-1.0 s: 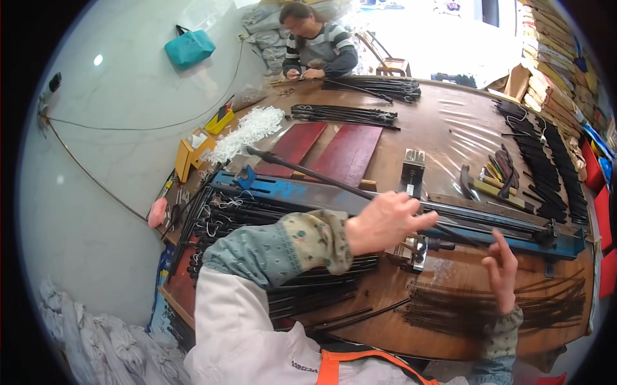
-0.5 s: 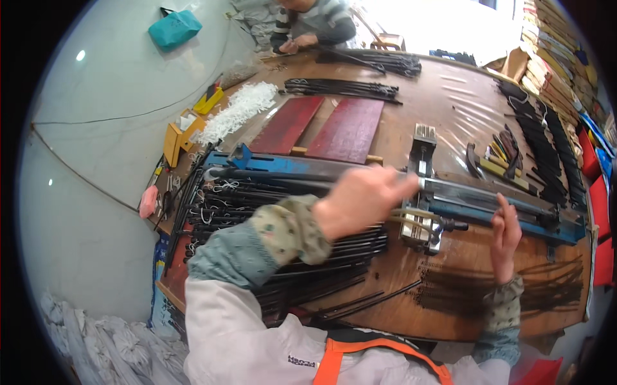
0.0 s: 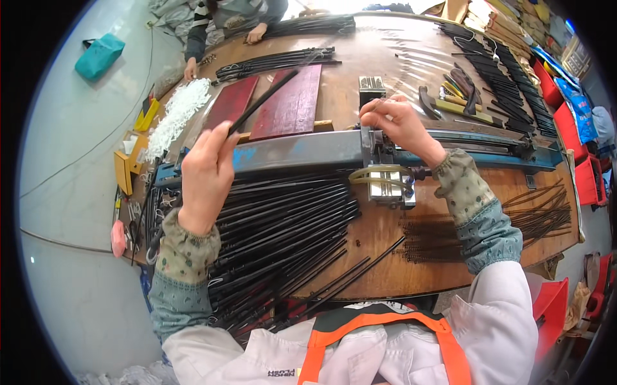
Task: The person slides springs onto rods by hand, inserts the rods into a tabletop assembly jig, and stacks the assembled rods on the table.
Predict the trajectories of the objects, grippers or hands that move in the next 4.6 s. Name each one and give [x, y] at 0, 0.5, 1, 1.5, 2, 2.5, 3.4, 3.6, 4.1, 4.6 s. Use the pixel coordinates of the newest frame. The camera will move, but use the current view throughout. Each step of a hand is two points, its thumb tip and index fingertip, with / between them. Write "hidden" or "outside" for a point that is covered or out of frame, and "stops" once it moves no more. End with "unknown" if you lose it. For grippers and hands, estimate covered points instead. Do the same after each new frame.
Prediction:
black rod with cord loop: [227, 135] [212, 158] [288, 146] [280, 139] [282, 139] [287, 130] [258, 196] hidden hidden hidden
black rod with cord loop: hidden hidden hidden hidden hidden hidden hidden [268, 180] [283, 225] [321, 221]
long dark coil spring: hidden hidden hidden hidden hidden hidden [473, 214] [476, 214] [448, 213] [445, 226]
left hand: [233, 137]/[230, 121] [237, 149]/[236, 135] [344, 137]/[334, 136] [349, 139]/[342, 132] [341, 135]/[332, 136] [338, 125]/[334, 124] [312, 209]/[305, 206] [312, 187]/[311, 184] [341, 230]/[346, 222] [374, 238]/[385, 227]
right hand: [365, 116]/[367, 119] [423, 119]/[424, 120] [491, 136]/[494, 136] [491, 137]/[493, 135] [450, 177]/[448, 163] [417, 210]/[420, 193] [410, 208]/[415, 217] [410, 217]/[416, 222] [411, 225]/[416, 226] [419, 238]/[417, 219]

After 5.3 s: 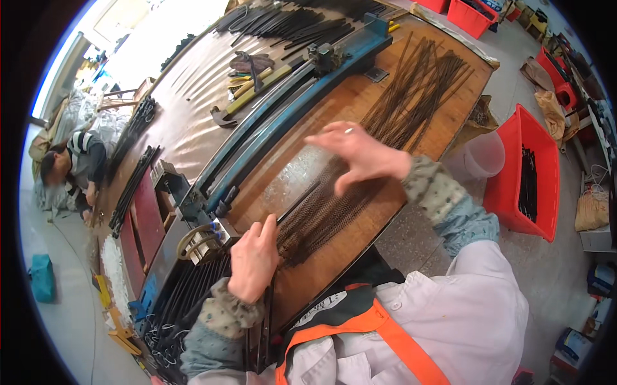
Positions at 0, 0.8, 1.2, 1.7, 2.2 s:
black rod with cord loop: [274, 325] [274, 325] [274, 325] [269, 329] [288, 328]
long dark coil spring: [318, 188] [296, 203] [287, 216] stops
left hand: [273, 235]/[272, 218] [265, 254]/[263, 243] outside [282, 307]/[275, 308] [291, 293]/[288, 291]
right hand: [332, 178]/[309, 138] [357, 196]/[347, 195] [316, 236]/[303, 229] [294, 249]/[280, 246] [296, 228]/[298, 225]

